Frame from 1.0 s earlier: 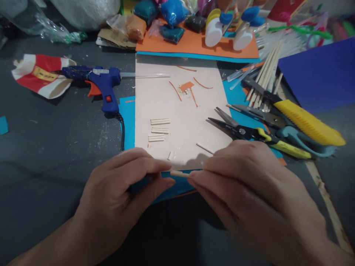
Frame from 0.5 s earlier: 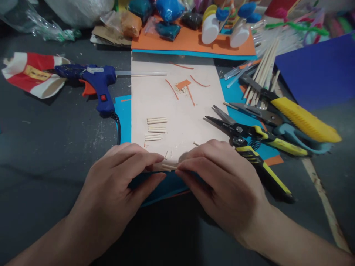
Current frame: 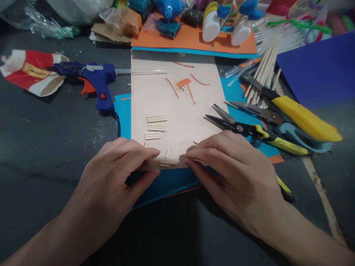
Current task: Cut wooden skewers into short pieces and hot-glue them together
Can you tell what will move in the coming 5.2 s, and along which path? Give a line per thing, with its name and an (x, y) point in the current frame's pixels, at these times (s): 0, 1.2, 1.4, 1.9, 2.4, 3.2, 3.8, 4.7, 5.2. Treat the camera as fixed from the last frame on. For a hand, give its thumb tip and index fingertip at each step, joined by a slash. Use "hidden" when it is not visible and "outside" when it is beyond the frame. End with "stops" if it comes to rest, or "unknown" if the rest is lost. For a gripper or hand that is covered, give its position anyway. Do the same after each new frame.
small bundle of short wooden skewer pieces: (165, 165) (163, 166) (164, 166) (166, 164) (164, 166) (173, 160) (171, 164) (176, 158) (171, 165)
left hand: (156, 166)/(158, 156) (149, 161)/(153, 152) (157, 165)/(158, 168) (165, 163)/(159, 171) (157, 157)/(158, 159) (151, 152)/(155, 152) (162, 156)/(167, 157) (169, 168)/(163, 150) (181, 177)/(171, 160)
right hand: (188, 160)/(186, 162) (175, 163)/(175, 169) (179, 161)/(174, 166) (179, 163)/(173, 168) (180, 163)/(174, 167) (183, 160)/(183, 162) (184, 160)/(181, 163) (193, 160)/(186, 166) (184, 172)/(181, 180)

